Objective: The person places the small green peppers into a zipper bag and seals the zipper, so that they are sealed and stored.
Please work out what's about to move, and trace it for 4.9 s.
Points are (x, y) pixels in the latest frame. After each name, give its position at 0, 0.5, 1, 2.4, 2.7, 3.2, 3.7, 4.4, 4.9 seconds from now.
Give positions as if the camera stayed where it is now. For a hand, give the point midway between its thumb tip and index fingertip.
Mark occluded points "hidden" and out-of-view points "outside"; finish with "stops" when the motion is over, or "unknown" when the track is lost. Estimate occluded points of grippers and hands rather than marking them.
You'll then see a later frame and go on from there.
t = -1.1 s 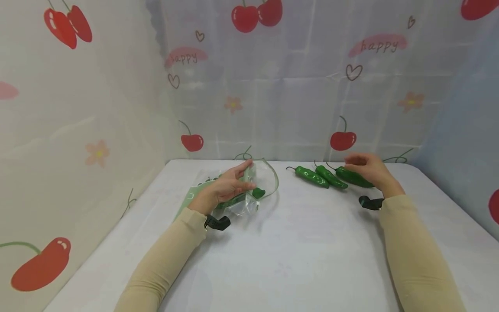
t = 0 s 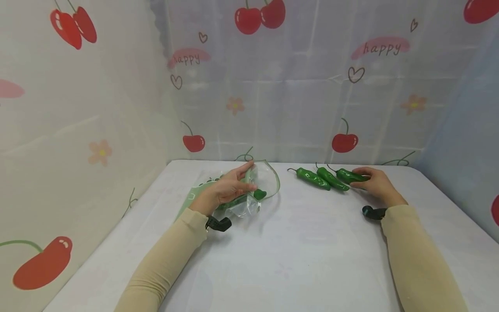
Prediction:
small green pepper: (352, 177) (353, 177) (353, 178) (332, 154) (325, 156) (316, 161) (310, 164) (299, 169) (292, 173)
right hand: (354, 178) (357, 180) (357, 180) (336, 155) (327, 156) (319, 161) (313, 164) (303, 167) (299, 169)

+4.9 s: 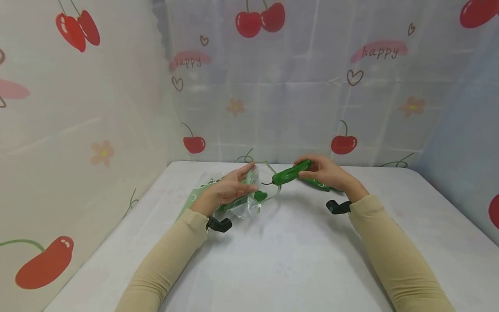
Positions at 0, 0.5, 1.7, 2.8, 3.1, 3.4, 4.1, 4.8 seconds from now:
small green pepper: (291, 173) (285, 177) (273, 186) (261, 185) (258, 186) (257, 186) (252, 185) hidden
right hand: (298, 170) (295, 171) (287, 179) (275, 179) (271, 181) (269, 182) (263, 182) (271, 179)

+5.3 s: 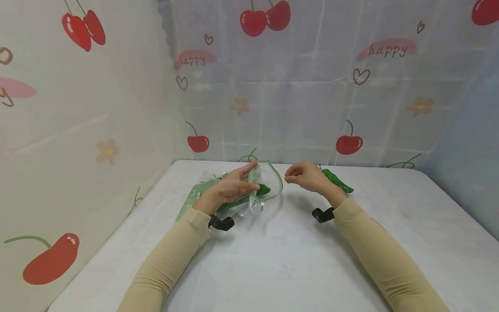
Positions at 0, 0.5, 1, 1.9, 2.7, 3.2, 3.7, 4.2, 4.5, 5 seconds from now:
small green pepper: (336, 180) (336, 180) (336, 180) (333, 180) (333, 179) (333, 177) (331, 174) (328, 168) (321, 163) (312, 164)
right hand: (288, 179) (305, 173) (319, 170) (335, 177) (336, 180) (340, 180) (338, 177) (334, 170) (327, 166) (319, 167)

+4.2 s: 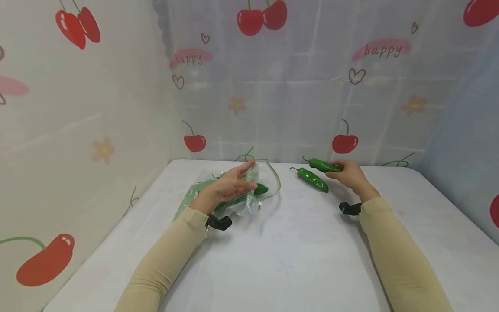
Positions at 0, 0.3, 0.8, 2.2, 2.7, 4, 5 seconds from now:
small green pepper: (324, 166) (318, 162) (309, 162) (281, 179) (275, 183) (263, 182) (256, 185)
right hand: (330, 169) (324, 165) (316, 166) (290, 180) (284, 181) (273, 177) (267, 185)

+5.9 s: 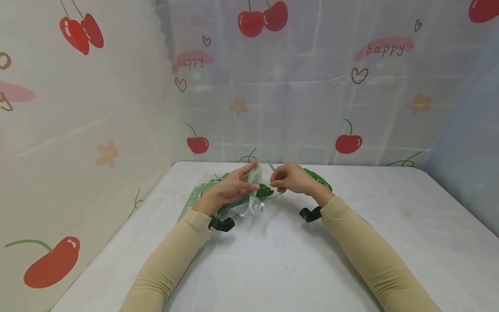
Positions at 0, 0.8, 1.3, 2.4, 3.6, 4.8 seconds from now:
small green pepper: (317, 179) (317, 179) (317, 179) (313, 179) (313, 178) (310, 167)
right hand: (274, 185) (293, 178) (306, 171) (315, 176) (318, 178) (315, 167)

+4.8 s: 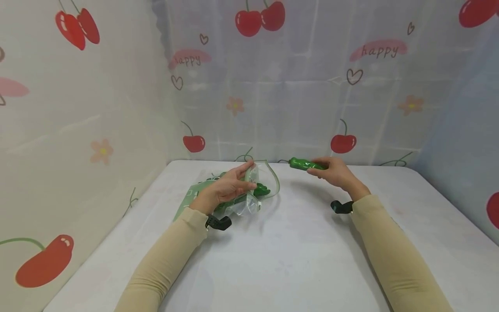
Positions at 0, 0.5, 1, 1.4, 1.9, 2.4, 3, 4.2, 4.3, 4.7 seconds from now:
small green pepper: (307, 165) (301, 164) (287, 173) (282, 176) (276, 177) (272, 177) (269, 178) (257, 182) (256, 183) hidden
right hand: (311, 166) (305, 167) (293, 174) (286, 177) (279, 178) (275, 178) (273, 177) (265, 182) (263, 182) (264, 178)

